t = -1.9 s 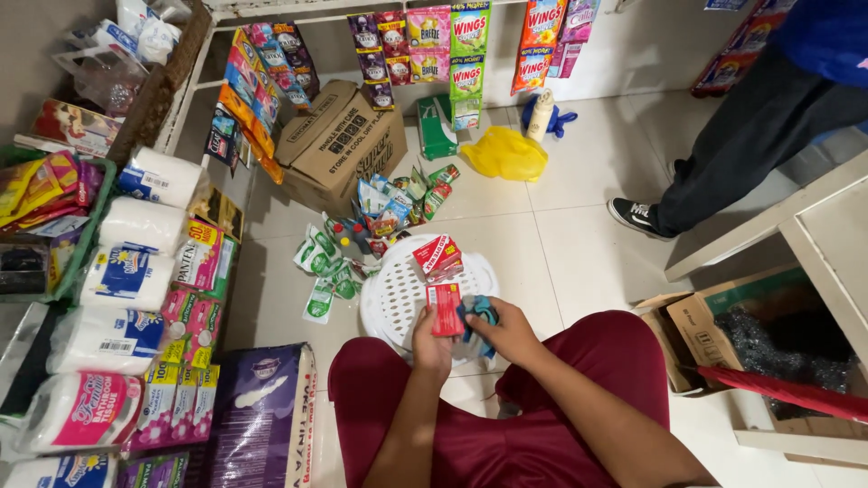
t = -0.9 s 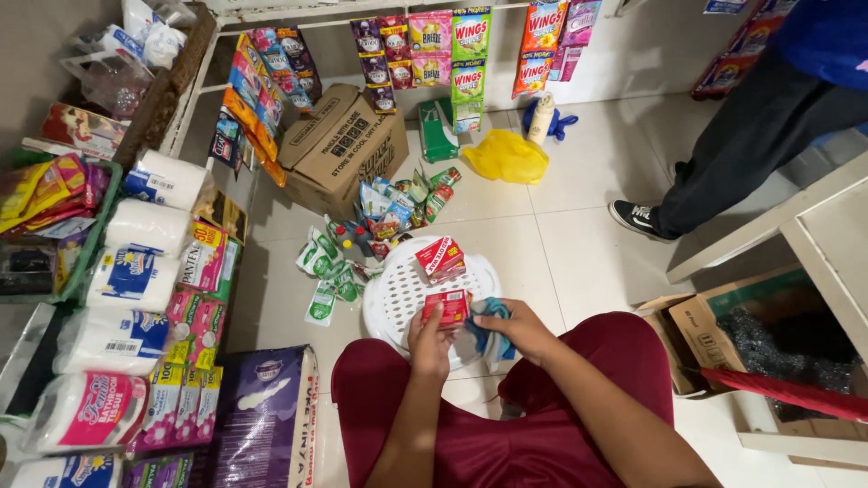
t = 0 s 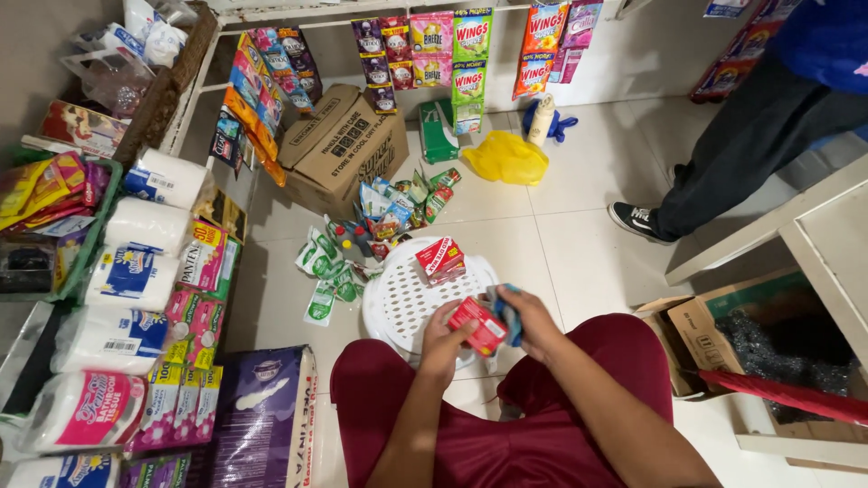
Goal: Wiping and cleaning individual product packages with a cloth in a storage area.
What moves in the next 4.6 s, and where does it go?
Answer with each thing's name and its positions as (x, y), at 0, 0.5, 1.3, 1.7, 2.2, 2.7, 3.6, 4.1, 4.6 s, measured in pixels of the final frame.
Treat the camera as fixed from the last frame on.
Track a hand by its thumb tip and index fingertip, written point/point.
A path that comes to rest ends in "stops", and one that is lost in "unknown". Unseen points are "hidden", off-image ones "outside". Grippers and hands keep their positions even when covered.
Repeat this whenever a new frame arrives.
small red product box: (476, 327) (454, 317) (466, 316) (482, 339) (485, 337) (461, 329) (469, 305) (488, 343) (493, 376)
blue and gray cloth: (506, 319) (485, 334) (496, 320) (509, 319) (508, 321) (494, 334) (506, 314) (526, 348) (530, 384)
left hand: (474, 320)/(457, 302) (446, 306)/(442, 303) (474, 330)/(453, 297) (491, 358)/(484, 313) (474, 338)/(451, 300) (462, 316)/(450, 298) (461, 316)/(447, 295) (477, 343)/(475, 313) (482, 371)/(492, 341)
right hand: (496, 286)/(491, 295) (469, 338)/(476, 326) (489, 308)/(487, 287) (491, 325)/(489, 311) (490, 327)/(487, 313) (490, 332)/(485, 318) (486, 306)/(498, 300) (494, 334)/(498, 334) (500, 391)/(503, 379)

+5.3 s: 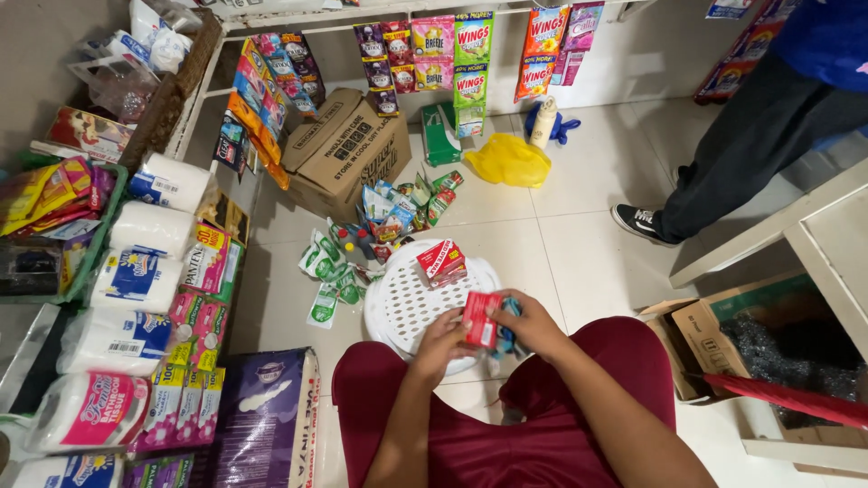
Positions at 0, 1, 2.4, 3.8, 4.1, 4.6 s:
small red product box: (481, 320) (490, 334) (467, 320) (447, 306) (448, 309) (458, 319)
blue and gray cloth: (509, 329) (521, 341) (497, 333) (472, 325) (468, 322) (475, 318)
left hand: (469, 325)/(466, 309) (480, 347)/(484, 325) (456, 316)/(456, 298) (452, 320)/(437, 299) (456, 325)/(441, 297) (459, 320)/(452, 302)
right hand: (485, 318)/(487, 305) (496, 305)/(494, 311) (470, 327)/(493, 330) (458, 345)/(460, 306) (464, 343)/(459, 301) (465, 352)/(465, 299)

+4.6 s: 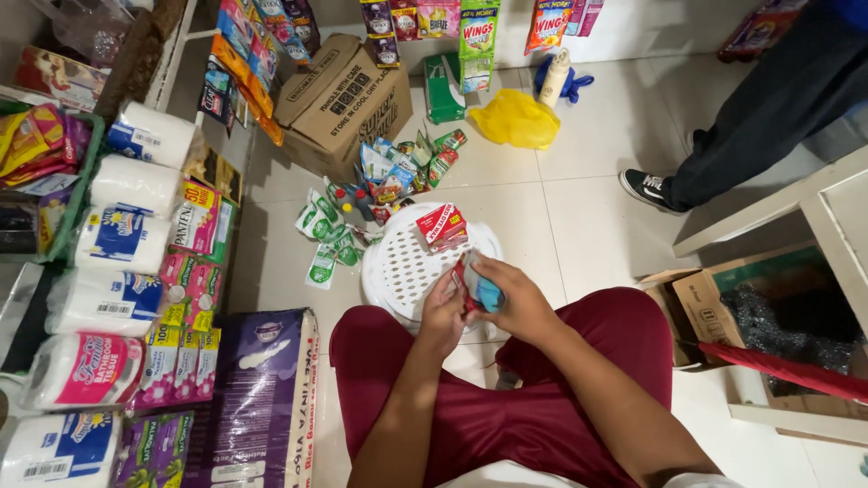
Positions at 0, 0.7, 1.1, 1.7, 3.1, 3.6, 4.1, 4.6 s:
right hand: (471, 319)/(473, 266) (470, 311)/(484, 284) (469, 312)/(479, 279) (469, 312)/(474, 263) (490, 309)/(484, 285) (478, 317)/(478, 278) (473, 320)/(473, 267) (481, 318)/(475, 271)

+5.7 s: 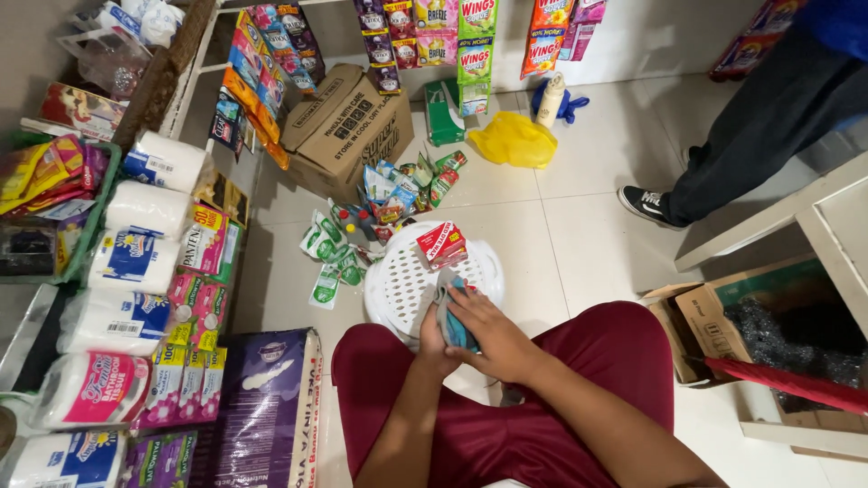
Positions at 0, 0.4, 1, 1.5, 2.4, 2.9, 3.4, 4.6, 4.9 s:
small red product box: (457, 287) (454, 286) (458, 286) (462, 288) (451, 299) (446, 304) (456, 285) (466, 277) (466, 279)
blue and gray cloth: (454, 317) (450, 311) (450, 311) (448, 311) (456, 291) (463, 298) (448, 312) (461, 311) (462, 309)
left hand: (437, 297)/(456, 284) (421, 295)/(452, 289) (431, 293)/(457, 288) (432, 299)/(448, 293) (444, 294)/(451, 294) (434, 295)/(437, 283) (445, 300)/(445, 282) (471, 320)/(471, 297) (467, 312)/(469, 296)
right hand: (447, 353)/(447, 303) (442, 343)/(453, 310) (458, 342)/(449, 308) (463, 342)/(446, 312) (473, 334)/(459, 293) (480, 331)/(464, 302) (456, 336)/(443, 320) (480, 327)/(464, 286) (481, 319)/(466, 296)

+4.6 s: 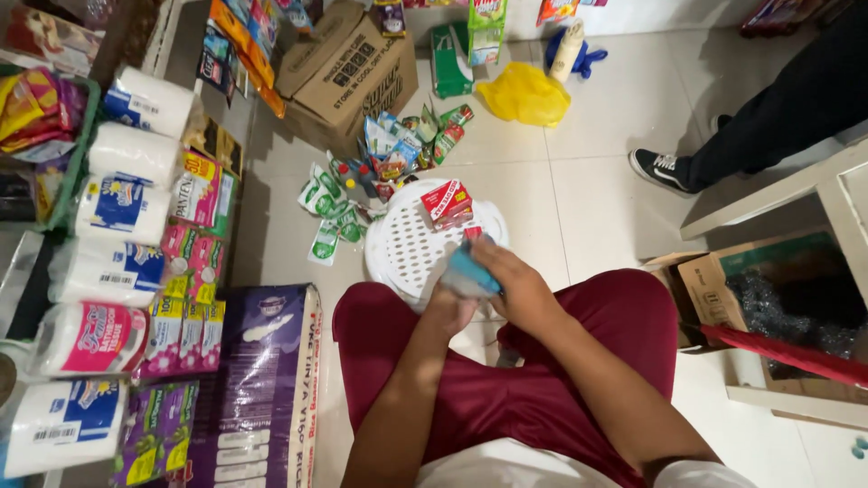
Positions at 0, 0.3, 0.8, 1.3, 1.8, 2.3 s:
small red product box: (472, 237) (472, 240) (468, 240) (455, 245) (442, 250) (456, 255)
blue and gray cloth: (468, 272) (468, 271) (469, 269) (472, 256) (506, 242) (481, 237)
left hand: (475, 281)/(475, 258) (471, 273)/(475, 257) (473, 275)/(472, 257) (474, 275)/(470, 256) (444, 250)/(429, 248) (449, 260)/(450, 248)
right hand: (486, 290)/(472, 248) (487, 282)/(474, 257) (485, 275)/(475, 257) (490, 284)/(482, 236) (497, 237)/(524, 223) (486, 238)/(488, 219)

